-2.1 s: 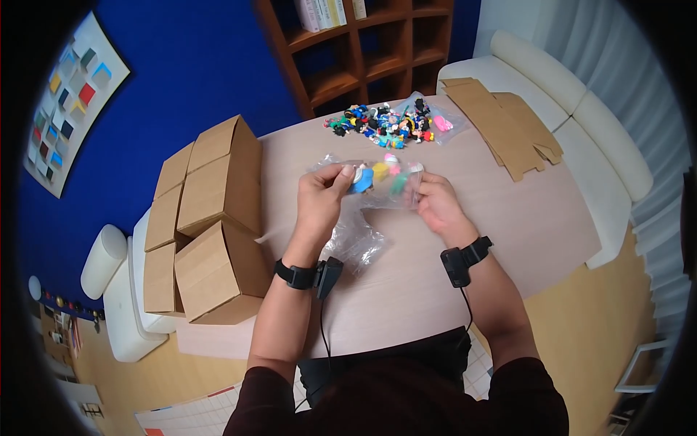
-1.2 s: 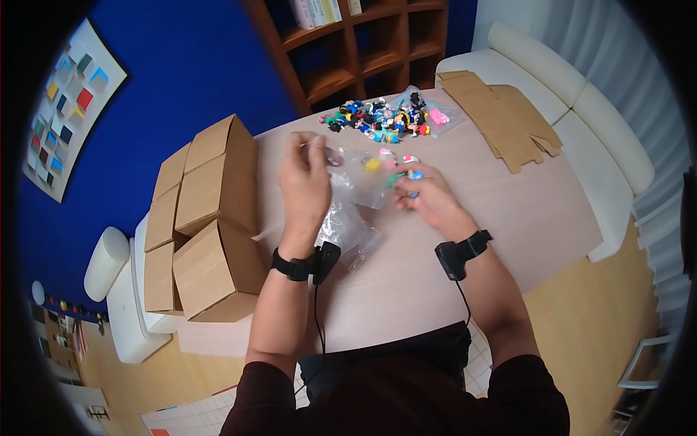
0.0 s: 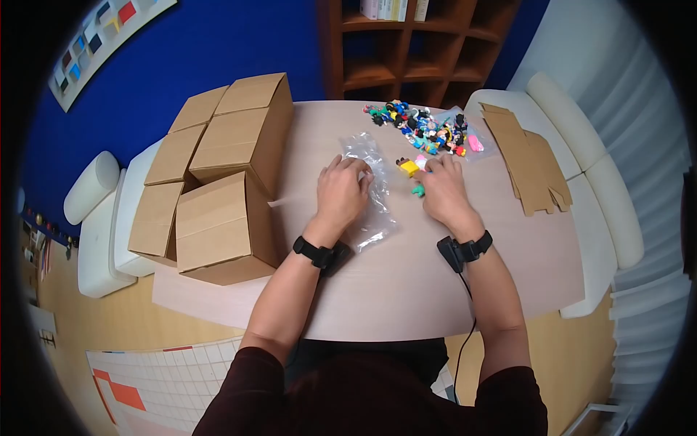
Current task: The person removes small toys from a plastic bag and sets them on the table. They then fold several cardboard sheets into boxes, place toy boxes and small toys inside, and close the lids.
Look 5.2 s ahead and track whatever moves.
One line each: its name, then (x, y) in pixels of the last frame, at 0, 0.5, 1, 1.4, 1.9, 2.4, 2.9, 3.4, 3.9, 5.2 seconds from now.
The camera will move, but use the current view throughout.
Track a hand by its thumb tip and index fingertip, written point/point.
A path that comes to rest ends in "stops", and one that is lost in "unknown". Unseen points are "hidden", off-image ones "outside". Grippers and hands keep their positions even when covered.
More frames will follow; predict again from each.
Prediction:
clear plastic bag: (368, 191) (365, 182) (378, 187) (385, 196) (389, 183) (393, 172) (392, 182) (393, 183) (410, 172) (396, 184)
green toy figure: (418, 190) (424, 156) (420, 134) (416, 153) (419, 155) (419, 152) (406, 161) (402, 163) (416, 184) (392, 197)
left hand: (365, 175)/(365, 169) (352, 159)/(360, 160) (370, 177)/(372, 174) (379, 187)/(387, 171) (395, 162)/(391, 167) (396, 148)/(396, 148) (396, 143)/(407, 145) (386, 132)/(403, 127) (394, 147)/(398, 146) (384, 157)/(377, 156)
right hand: (430, 188)/(420, 178) (424, 160)/(417, 155) (420, 141)/(419, 125) (413, 156)/(411, 148) (419, 155)/(418, 138) (423, 154)/(421, 139) (407, 172)/(410, 153) (418, 159)/(425, 154) (430, 145)/(434, 135) (425, 157)/(423, 157)

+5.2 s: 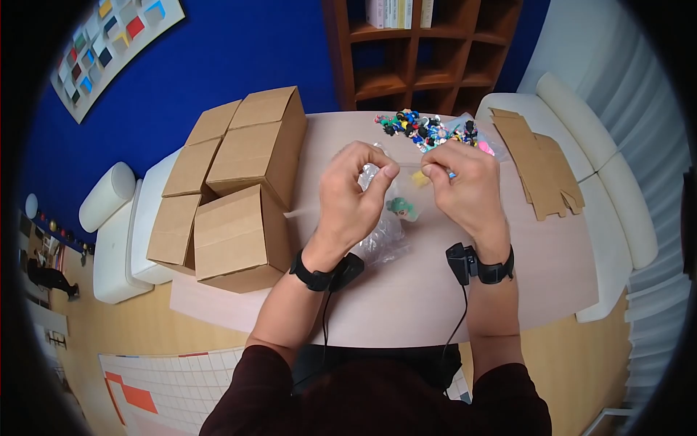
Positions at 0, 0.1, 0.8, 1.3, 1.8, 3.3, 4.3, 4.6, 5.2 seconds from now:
clear plastic bag: (405, 194) (408, 188) (461, 199) (436, 222) stops
clear plastic bag: hidden hidden (377, 200) (374, 199) (377, 176) (373, 119) (376, 135) (377, 154) (411, 193)
green toy figure: (401, 207) (404, 199) (461, 208) (438, 232) stops
yellow SpongeBob toy: (420, 178) (420, 178) (420, 178) (420, 178) (414, 179) (425, 138) (388, 148) (391, 155) (404, 202)
left hand: (392, 169)/(386, 168) (391, 165)/(384, 166) (383, 197)/(369, 175) (351, 199)/(356, 184) (364, 155)/(369, 145) (374, 147)/(363, 134) (372, 140)/(378, 134) (387, 162)/(371, 134) (405, 182)/(403, 170)
right hand: (432, 167)/(431, 167) (436, 163)/(434, 164) (466, 173)/(462, 172) (459, 167)/(457, 159) (421, 180)/(413, 172) (439, 138)/(422, 131) (416, 157)/(407, 134) (415, 164)/(413, 147) (436, 160)/(430, 156)

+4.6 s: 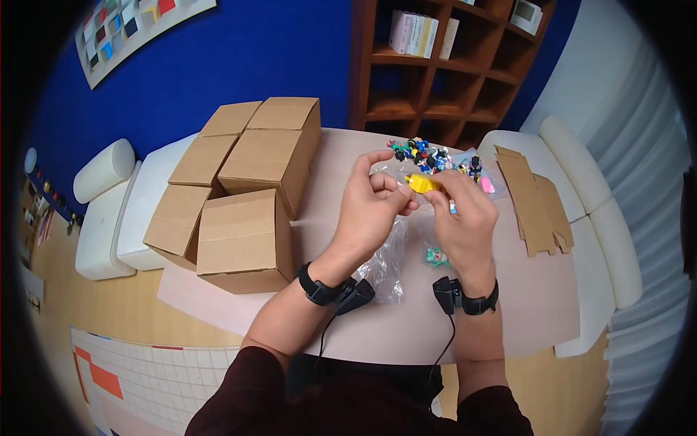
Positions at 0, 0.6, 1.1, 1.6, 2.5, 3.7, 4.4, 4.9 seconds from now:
clear plastic bag: (401, 179) (427, 220) (426, 227) (427, 223) (430, 241) (435, 253) stops
clear plastic bag: hidden hidden hidden hidden (387, 253) (388, 250) (389, 235) (416, 191)
yellow SpongeBob toy: (420, 183) (422, 227) (419, 234) (422, 233) (418, 258) (423, 263) stops
left hand: (407, 188)/(394, 159) (421, 209)/(420, 197) (428, 204)/(421, 198) (411, 195)/(407, 194) (385, 240)/(381, 217) (385, 226)/(377, 206) (377, 227)/(378, 198) (405, 183)/(394, 158)
right hand: (433, 193)/(435, 178) (451, 191)/(447, 187) (437, 201)/(436, 195) (439, 201)/(438, 197) (439, 211)/(437, 209) (470, 224)/(468, 218) (443, 210)/(442, 194) (449, 200)/(448, 185)

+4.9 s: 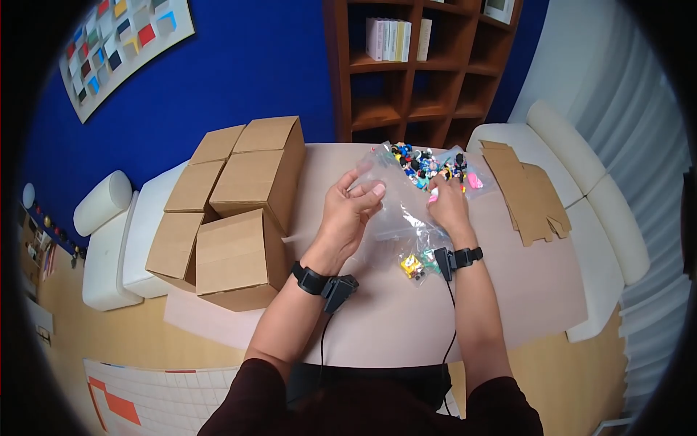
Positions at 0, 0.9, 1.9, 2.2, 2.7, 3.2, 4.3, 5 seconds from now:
clear plastic bag: (394, 196) (377, 181) (393, 214) (389, 223) (388, 227) (398, 222) (400, 232) (436, 237)
pink and white toy figure: (435, 195) (413, 200) (419, 199) (400, 203) (405, 205) hidden (400, 244) (424, 258)
left hand: (382, 189)/(371, 166) (355, 170)/(330, 163) (389, 199)/(385, 182) (388, 199)/(386, 182) (390, 199)/(393, 180) (393, 201)/(395, 187) (398, 206)/(394, 203) (375, 219)/(365, 209)
right hand: (436, 200)/(433, 185) (409, 189)/(406, 191) (405, 190)/(414, 188) (401, 200)/(398, 186) (399, 219)/(399, 189) (421, 204)/(410, 185) (414, 206)/(415, 203) (466, 208)/(457, 202)

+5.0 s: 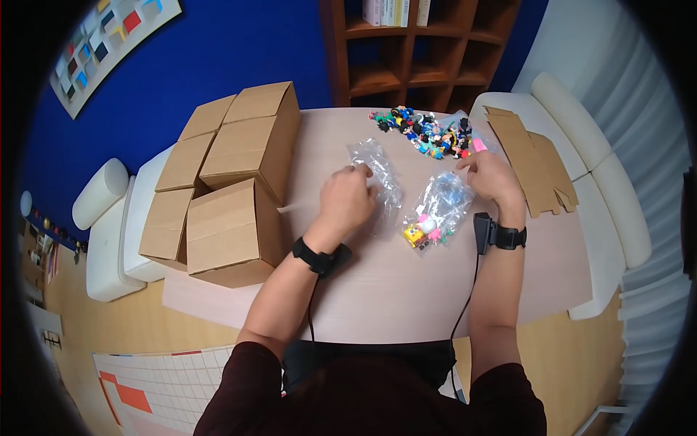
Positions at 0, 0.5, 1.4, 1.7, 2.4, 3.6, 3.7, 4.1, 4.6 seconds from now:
clear plastic bag: (379, 198) (382, 189) (408, 201) (408, 184) (404, 186) (403, 169) (403, 169) (409, 174) (408, 183)
pink and white toy figure: (429, 227) (426, 210) stops
white toy figure with red bow: hidden hidden hidden hidden (431, 161) (440, 167) (440, 165) (445, 149) (432, 158)
left hand: (375, 185)/(365, 174) (372, 196)/(370, 178) (416, 209)/(419, 201) (410, 171)/(418, 163) (403, 144)/(425, 158) (396, 144)/(385, 155) (399, 146)/(391, 153) (401, 159)/(388, 151) (404, 168)/(396, 149)
right hand: (473, 174)/(462, 168) (454, 183)/(444, 170) (463, 175)/(464, 174) (463, 170)/(458, 169) (433, 160)/(422, 154) (435, 173)/(428, 161) (435, 172)/(428, 159) (440, 157)/(441, 132) (427, 167)/(432, 146)

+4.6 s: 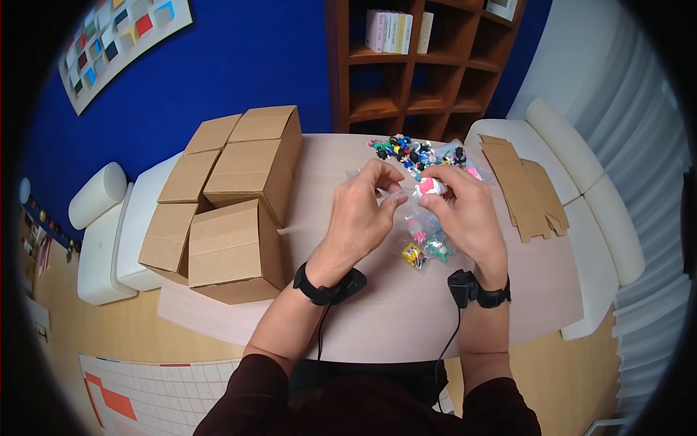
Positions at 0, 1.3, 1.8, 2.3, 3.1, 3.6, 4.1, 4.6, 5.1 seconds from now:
clear plastic bag: (405, 211) (412, 215) (421, 217) (422, 214) (417, 221) (411, 222) (423, 230) (414, 227) (414, 227)
white toy figure with red bow: (429, 189) (419, 190) (425, 192) (423, 193) (413, 235) (405, 236) (406, 247) (395, 241) (395, 241)
left hand: (402, 197)/(395, 179) (402, 188)/(402, 179) (405, 191)/(407, 178) (408, 187)/(404, 180) (408, 194)/(403, 185) (397, 195)/(390, 197) (372, 197)/(363, 188) (364, 218)/(363, 203) (358, 205)/(364, 188)
right hand: (424, 197)/(429, 177) (424, 191)/(423, 178) (448, 185)/(438, 170) (454, 185)/(437, 180) (424, 194)/(423, 186) (424, 196)/(425, 197) (451, 210)/(448, 211) (459, 200)/(453, 196) (442, 207)/(439, 193)

